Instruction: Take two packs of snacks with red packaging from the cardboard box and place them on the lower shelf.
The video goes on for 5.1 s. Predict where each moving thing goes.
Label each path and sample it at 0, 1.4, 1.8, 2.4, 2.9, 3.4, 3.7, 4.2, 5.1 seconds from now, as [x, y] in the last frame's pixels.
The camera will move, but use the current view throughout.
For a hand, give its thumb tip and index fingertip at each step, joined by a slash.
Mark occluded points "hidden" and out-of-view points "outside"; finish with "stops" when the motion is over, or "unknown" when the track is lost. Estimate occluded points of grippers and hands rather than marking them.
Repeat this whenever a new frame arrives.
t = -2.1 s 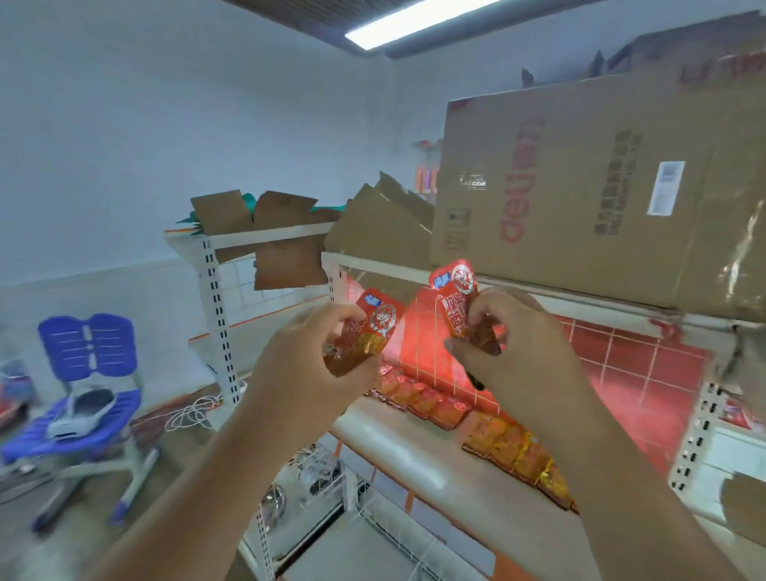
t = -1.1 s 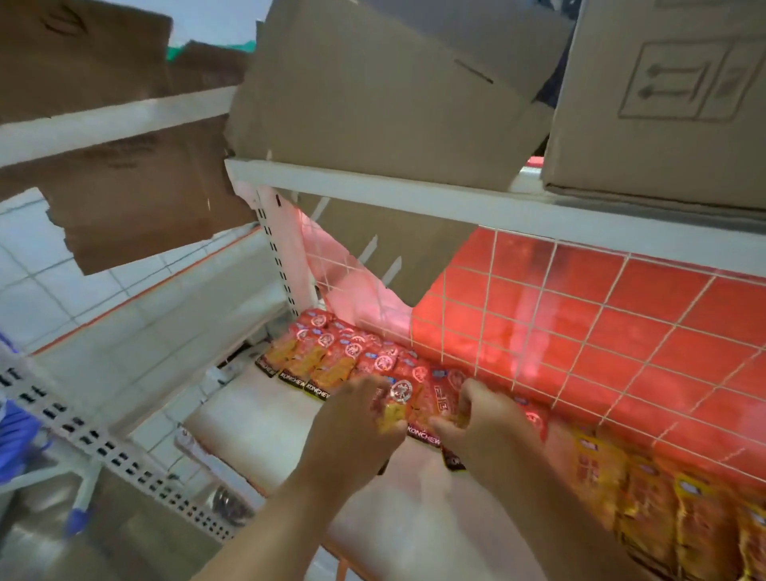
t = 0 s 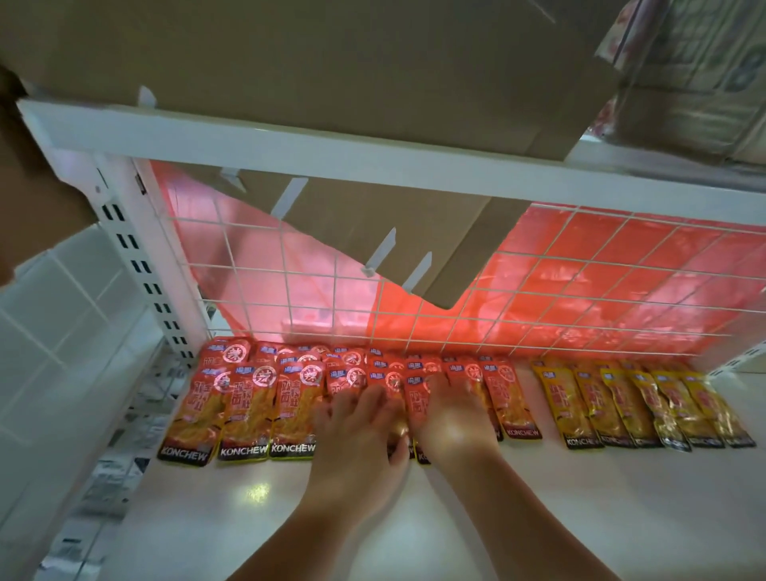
red snack pack: [420, 405] [448, 408] stops
left hand: [401, 444]/[399, 414] [548, 370]/[560, 334] unknown
right hand: [410, 408]/[430, 380] [537, 371]/[528, 329] unknown

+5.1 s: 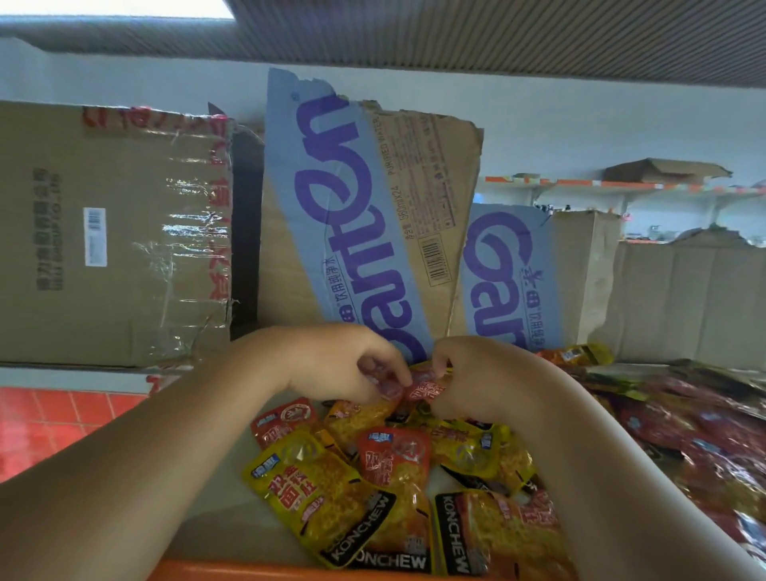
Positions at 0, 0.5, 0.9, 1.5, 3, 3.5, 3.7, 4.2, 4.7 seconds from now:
red snack pack: [381, 389] [399, 387] [401, 269] [173, 230] outside outside outside outside outside
red snack pack: [425, 386] [431, 377] [456, 280] [391, 211] outside outside outside outside outside
left hand: [382, 398]/[415, 384] [391, 417]/[380, 387] [411, 307]/[392, 275] [185, 304]/[131, 250] outside outside outside outside outside
right hand: [432, 407]/[433, 378] [433, 391]/[445, 375] [442, 304]/[459, 280] [362, 263]/[401, 220] outside outside outside outside outside

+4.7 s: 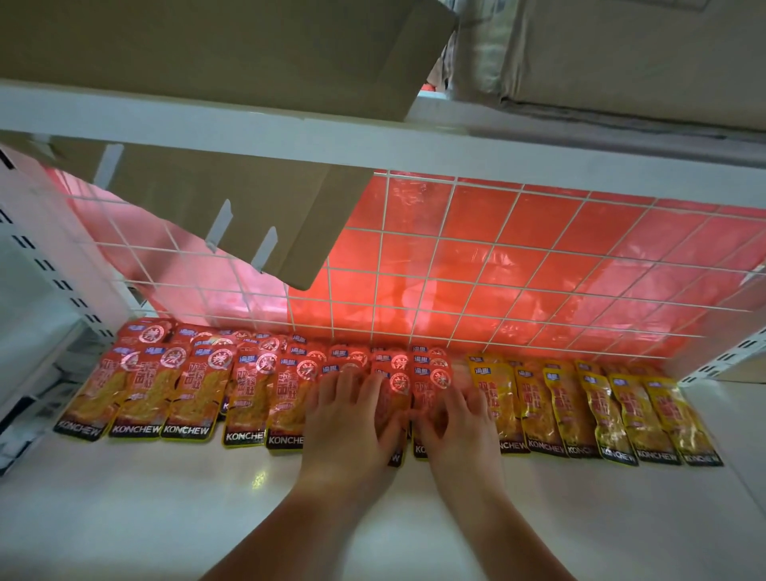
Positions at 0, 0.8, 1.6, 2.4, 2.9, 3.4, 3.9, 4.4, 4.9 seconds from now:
red snack pack: [394, 410] [394, 409] [391, 425] [395, 421] [396, 414] stops
left hand: [400, 410]/[380, 377] [398, 404]/[381, 373] [417, 390]/[411, 343] [415, 394]/[397, 367] [407, 382]/[390, 363] [402, 377]/[387, 351] [349, 426]/[350, 392] [384, 455]/[388, 402] [398, 450]/[390, 402]
right hand: [414, 414]/[437, 393] [413, 413]/[436, 403] [414, 411]/[435, 397] [415, 412]/[439, 413] [417, 411]/[440, 405] [419, 403]/[444, 390] [417, 406]/[441, 396] [418, 406]/[442, 398] [419, 408]/[439, 406]

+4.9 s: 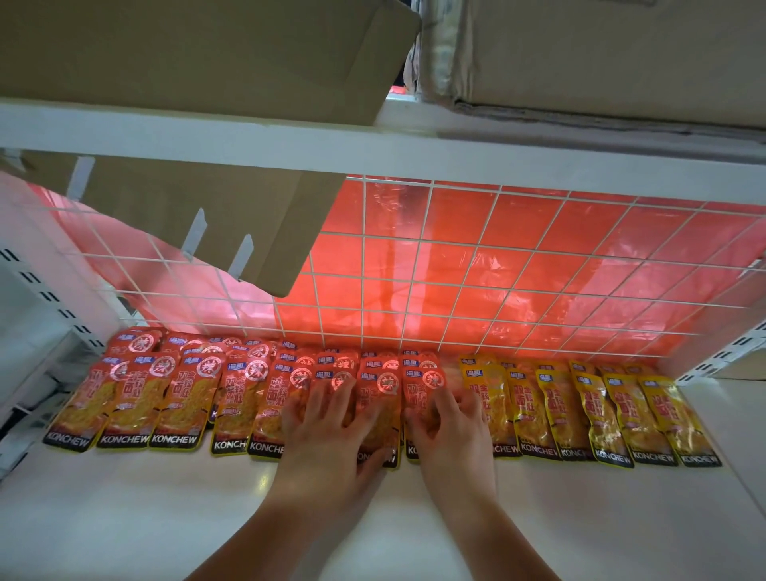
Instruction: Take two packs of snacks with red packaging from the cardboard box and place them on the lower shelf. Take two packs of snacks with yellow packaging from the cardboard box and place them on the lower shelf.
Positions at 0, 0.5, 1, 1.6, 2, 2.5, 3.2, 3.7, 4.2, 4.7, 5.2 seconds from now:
left hand: [387, 455]/[380, 407] [389, 403]/[391, 363] outside unknown
right hand: [408, 412]/[429, 410] [426, 394]/[438, 385] unknown

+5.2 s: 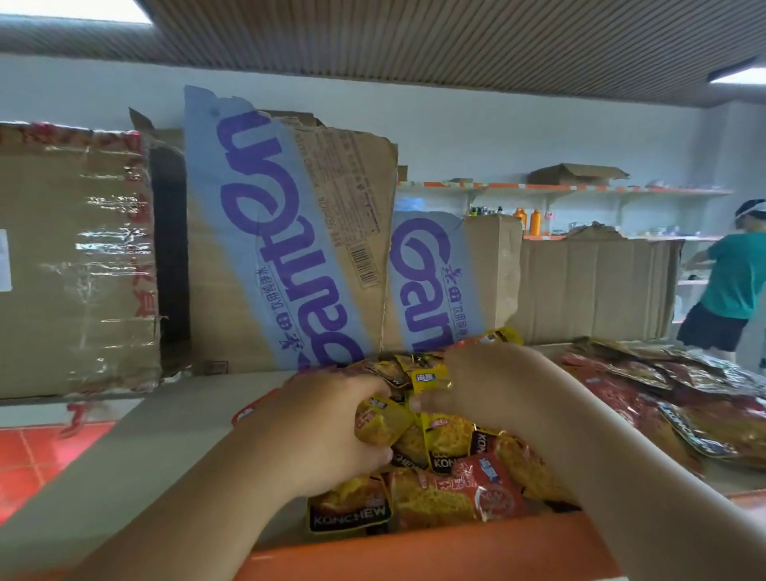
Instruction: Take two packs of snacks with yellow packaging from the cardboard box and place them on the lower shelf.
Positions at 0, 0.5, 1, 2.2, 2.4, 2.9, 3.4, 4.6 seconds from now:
yellow snack pack: [382, 422] [381, 392] [338, 307] outside outside outside outside outside
yellow snack pack: [432, 386] [428, 316] [480, 252] outside outside outside outside outside
left hand: [397, 451]/[397, 372] [386, 425]/[382, 364] [352, 351]/[325, 282] outside outside outside outside outside
right hand: [405, 405]/[454, 387] [422, 351]/[440, 328] [439, 279]/[469, 246] outside outside outside outside outside

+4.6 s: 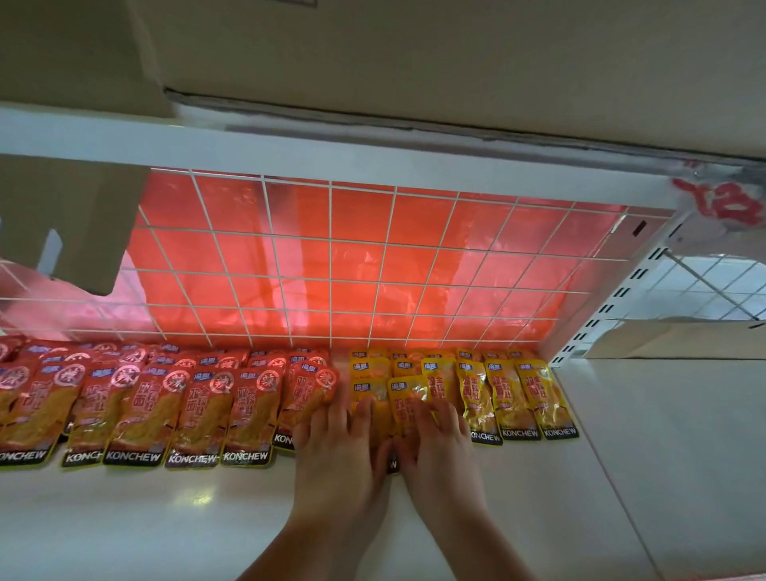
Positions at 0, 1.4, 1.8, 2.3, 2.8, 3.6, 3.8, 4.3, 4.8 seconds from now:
yellow snack pack: [409, 413] [409, 416] [410, 415] [413, 430] [413, 430] hidden hidden hidden hidden
left hand: [385, 449]/[361, 413] [329, 429]/[312, 388] [334, 432]/[316, 394] [369, 396]/[368, 357] unknown
right hand: [401, 435]/[412, 394] [396, 442]/[412, 401] [400, 441]/[413, 401] [415, 389]/[428, 356] unknown

